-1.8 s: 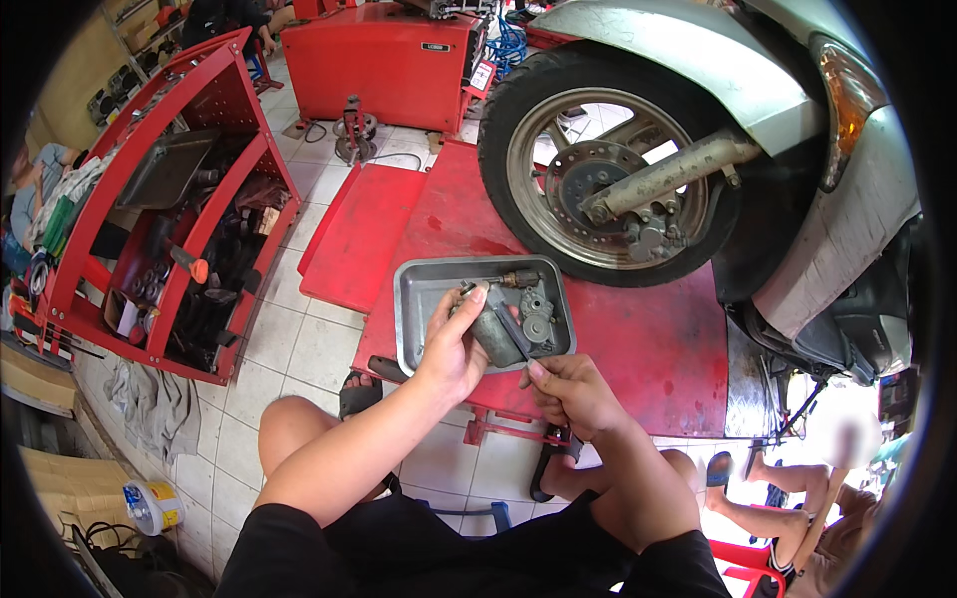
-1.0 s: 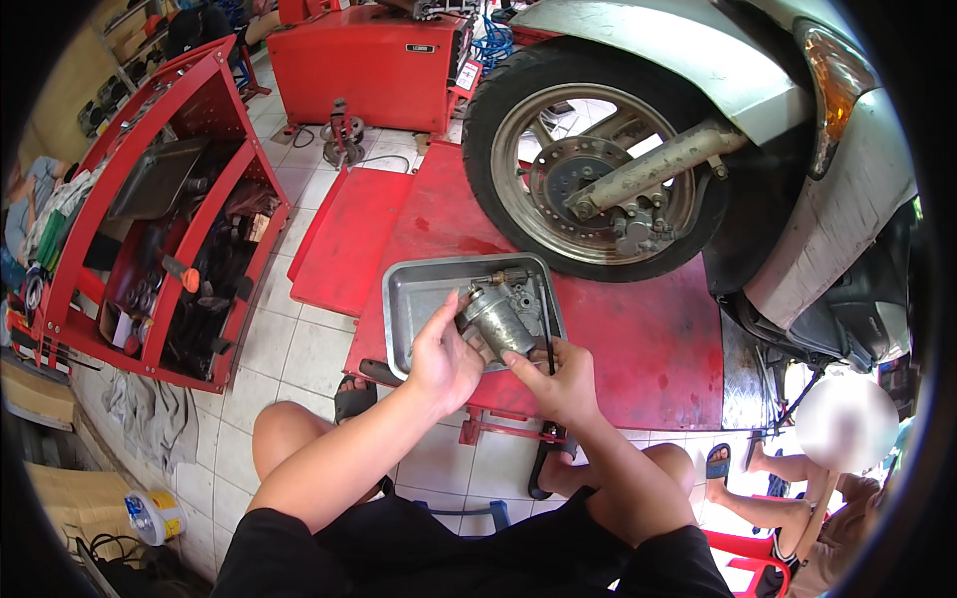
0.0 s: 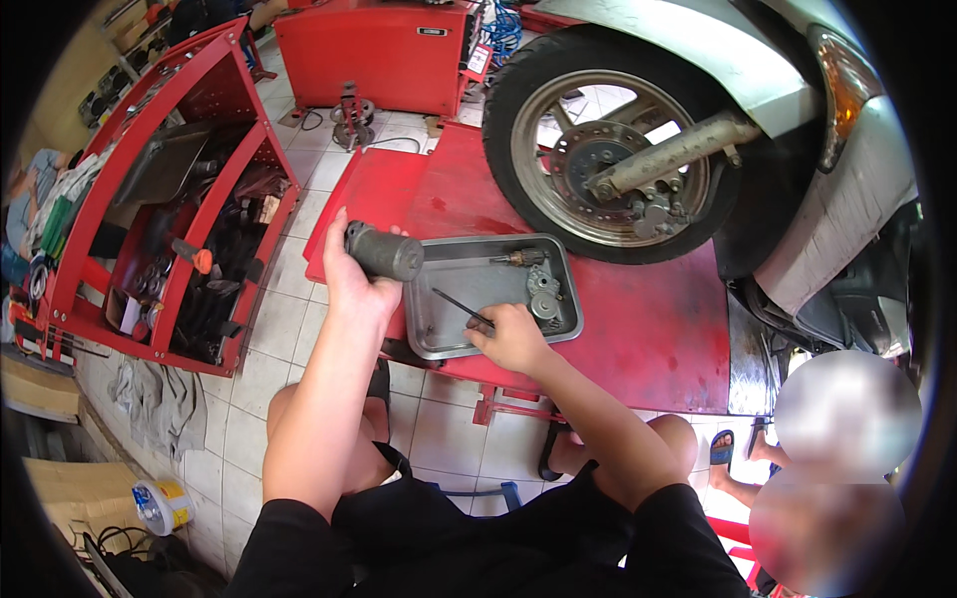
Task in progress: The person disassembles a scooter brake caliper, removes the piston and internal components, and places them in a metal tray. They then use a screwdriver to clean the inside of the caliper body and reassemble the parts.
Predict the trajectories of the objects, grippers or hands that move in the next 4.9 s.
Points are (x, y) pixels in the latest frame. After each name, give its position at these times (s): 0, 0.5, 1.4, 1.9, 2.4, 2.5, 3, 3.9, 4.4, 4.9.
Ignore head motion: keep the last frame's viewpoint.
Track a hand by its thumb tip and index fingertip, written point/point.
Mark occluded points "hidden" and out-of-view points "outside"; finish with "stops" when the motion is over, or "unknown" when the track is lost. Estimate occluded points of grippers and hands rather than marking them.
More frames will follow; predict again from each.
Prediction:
grey cylindrical metal housing: (383, 253) (398, 242) (509, 333) (510, 342) (508, 340) (509, 340) (510, 341) (513, 343) (511, 340) (484, 307)
black T-handle socket driver: (474, 314) (453, 318) (551, 302) (557, 309) (545, 317) (547, 315) (542, 318) (544, 321) (542, 319) (540, 331)
left hand: (340, 209)/(367, 225) (350, 195)/(382, 210) (493, 273)/(512, 291) (493, 284)/(511, 296) (491, 283)/(510, 294) (494, 284)/(513, 296) (492, 285)/(510, 296) (496, 285)/(516, 299) (494, 282)/(513, 297) (459, 250)/(479, 264)
right hand: (469, 329)/(474, 324) (449, 324)/(450, 314) (519, 324)/(519, 316) (517, 331)/(528, 328) (521, 323)/(530, 319) (521, 323)/(532, 317) (520, 326)/(535, 320) (524, 326)/(539, 317) (529, 326)/(541, 310) (550, 346)/(554, 332)

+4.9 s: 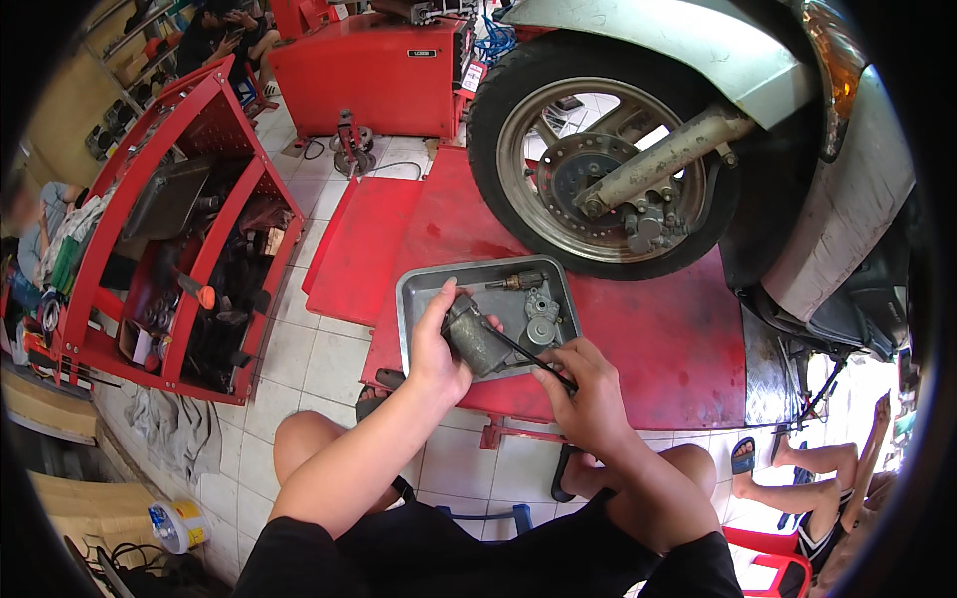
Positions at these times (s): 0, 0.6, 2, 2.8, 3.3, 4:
grey cylindrical metal housing: (476, 336) (478, 339) (479, 341) (484, 342) (456, 314) (461, 325)
black T-handle socket driver: (534, 359) (535, 358) (528, 366) (535, 379) (520, 340) (524, 353)
left hand: (446, 280)/(469, 293) (449, 286)/(472, 300) (458, 287)/(474, 295) (502, 311)/(492, 300) (471, 283)/(451, 270) (475, 289)/(457, 276)

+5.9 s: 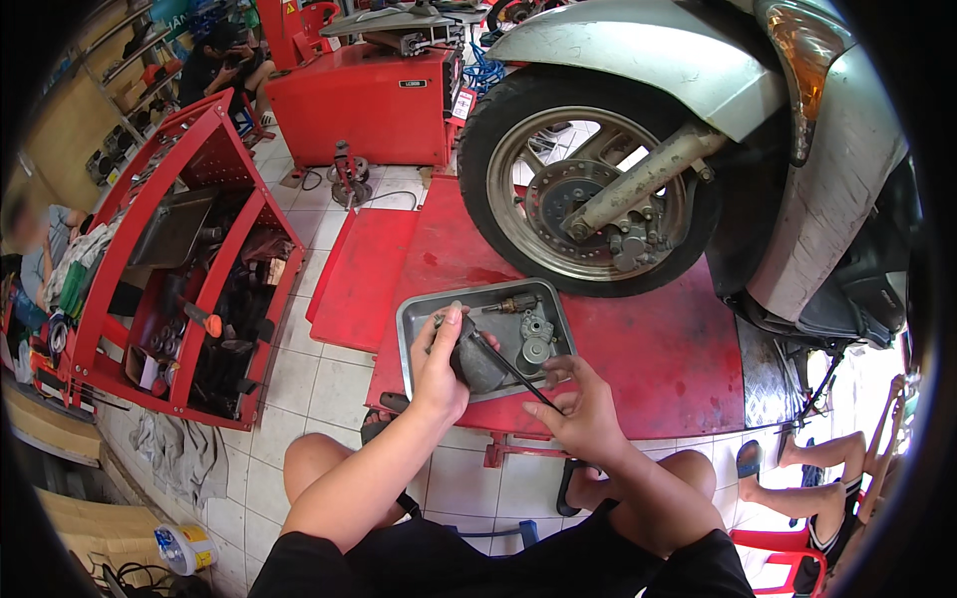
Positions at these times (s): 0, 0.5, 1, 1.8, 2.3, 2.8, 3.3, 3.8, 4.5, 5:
grey cylindrical metal housing: (470, 354) (470, 354) (472, 355) (483, 356) (466, 347) (468, 346) (468, 347) (469, 351) (466, 351) (466, 323)
left hand: (451, 309)/(467, 311) (445, 307)/(465, 310) (447, 307)/(464, 311) (507, 340)/(486, 315) (487, 327)/(462, 302) (491, 328)/(467, 300) (491, 329)/(468, 301) (467, 316)/(467, 303) (444, 303)/(459, 302) (447, 280)/(464, 276)
right hand: (532, 403)/(543, 375) (539, 396)/(546, 373) (532, 400)/(531, 385) (538, 397)/(545, 366) (539, 398)/(547, 392) (545, 392)/(553, 376) (545, 390)/(548, 379) (533, 400)/(536, 384) (529, 393)/(530, 378) (510, 375)/(501, 364)

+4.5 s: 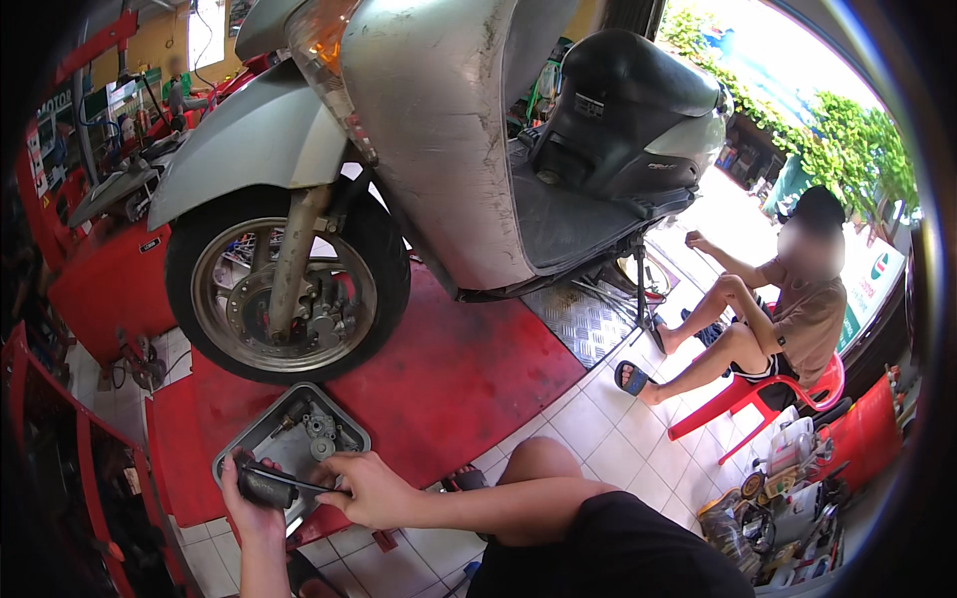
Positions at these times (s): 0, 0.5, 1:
grey cylindrical metal housing: (265, 484) (250, 463) (269, 490)
black T-handle socket driver: (320, 487) (307, 482) (328, 509)
left hand: (221, 458)/(236, 449) (211, 439)/(225, 427) (230, 467)/(239, 450)
right hand: (322, 494)/(317, 480) (302, 487)/(294, 481) (324, 510)/(318, 493)

